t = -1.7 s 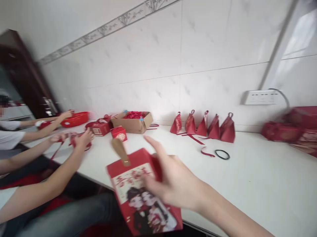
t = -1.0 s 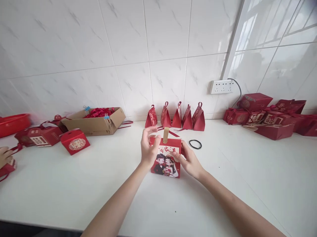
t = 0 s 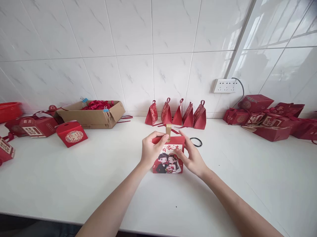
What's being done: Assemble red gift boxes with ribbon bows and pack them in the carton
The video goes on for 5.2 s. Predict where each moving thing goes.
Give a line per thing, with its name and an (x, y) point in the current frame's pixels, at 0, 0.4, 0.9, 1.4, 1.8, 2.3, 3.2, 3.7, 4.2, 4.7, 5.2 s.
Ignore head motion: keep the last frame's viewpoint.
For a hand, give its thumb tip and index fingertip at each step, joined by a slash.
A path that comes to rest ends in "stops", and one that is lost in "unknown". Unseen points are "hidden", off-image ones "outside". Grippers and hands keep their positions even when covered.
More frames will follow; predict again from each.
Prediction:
red triangular gift box with wedding couple print and gold loop: (168, 155) (168, 156) (170, 160) (172, 162) (171, 158) (172, 158) (177, 149) (191, 163) (177, 146) (171, 148) (172, 146)
left hand: (168, 134)/(167, 139) (168, 135)/(167, 138) (168, 136)/(168, 139) (171, 139)/(171, 141) (171, 136)/(169, 140) (170, 141)/(168, 142) (156, 131)/(164, 138) (182, 158)/(179, 157) (170, 138)/(172, 139) (167, 140)/(173, 142) (165, 139)/(172, 140)
right hand: (176, 147)/(177, 132) (174, 149)/(170, 140) (173, 153)/(169, 145) (175, 147)/(177, 144) (177, 141)/(177, 141) (178, 141)/(179, 142) (184, 138)/(179, 146) (183, 144)/(176, 146) (188, 133)/(186, 138) (187, 146)/(181, 142) (188, 146)/(180, 139)

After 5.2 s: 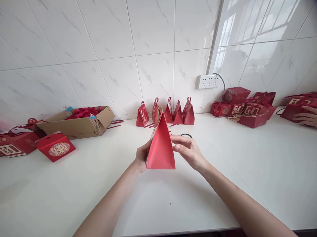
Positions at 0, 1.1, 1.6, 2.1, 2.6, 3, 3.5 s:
red triangular gift box with wedding couple print and gold loop: (161, 146) (163, 139) (159, 134) (162, 136) (178, 139) (170, 131) (161, 140)
left hand: (155, 139)/(162, 139) (147, 134)/(160, 137) (145, 133)/(157, 133) (155, 136)/(155, 131) (159, 146)/(166, 139) (152, 135)/(159, 135) (155, 137)/(160, 138)
right hand: (174, 143)/(167, 138) (179, 133)/(177, 130) (166, 158)/(159, 157) (180, 132)/(179, 131) (180, 134)/(173, 134) (178, 134)/(181, 131) (159, 158)/(172, 134)

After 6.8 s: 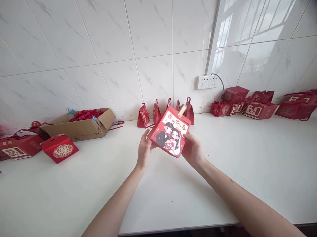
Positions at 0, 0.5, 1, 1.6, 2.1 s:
red triangular gift box with wedding couple print and gold loop: (170, 132) (180, 150) (165, 133) (156, 141) (168, 148)
left hand: (149, 138)/(151, 129) (183, 174)/(174, 147) (148, 133)/(155, 132) (158, 138)/(160, 139) (168, 169)/(150, 144)
right hand: (183, 134)/(180, 130) (186, 140)/(181, 134) (177, 133)/(177, 130) (168, 147)/(166, 137) (184, 132)/(177, 132)

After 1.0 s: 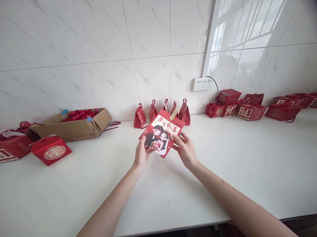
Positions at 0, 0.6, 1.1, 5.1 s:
red triangular gift box with wedding couple print and gold loop: (161, 134) (152, 142) (164, 149) hidden
left hand: (144, 133)/(151, 133) (154, 138)/(156, 140) (164, 170)/(146, 145) (153, 155)/(154, 162)
right hand: (173, 134)/(173, 131) (164, 147)/(162, 138) (180, 133)/(173, 133) (148, 137)/(148, 140)

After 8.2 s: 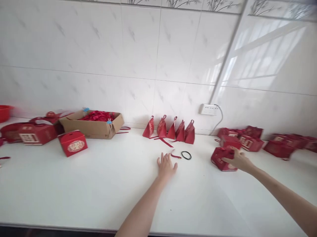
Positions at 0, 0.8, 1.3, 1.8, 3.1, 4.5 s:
red gift box with ribbon bow and round gold emblem: hidden (169, 167) (168, 167) (171, 164) (169, 157) (167, 155)
left hand: (175, 163)/(170, 154) (151, 150)/(154, 149) (163, 154)/(160, 150) (166, 161)/(164, 155) (159, 154)/(158, 158) (163, 155)/(158, 148)

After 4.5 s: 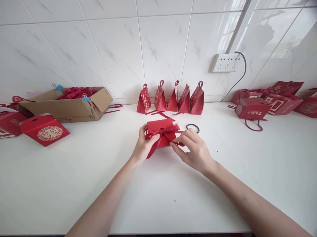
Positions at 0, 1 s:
left hand: (158, 133)/(151, 125) (154, 134)/(152, 136)
right hand: (174, 142)/(174, 146) (170, 144)/(176, 131)

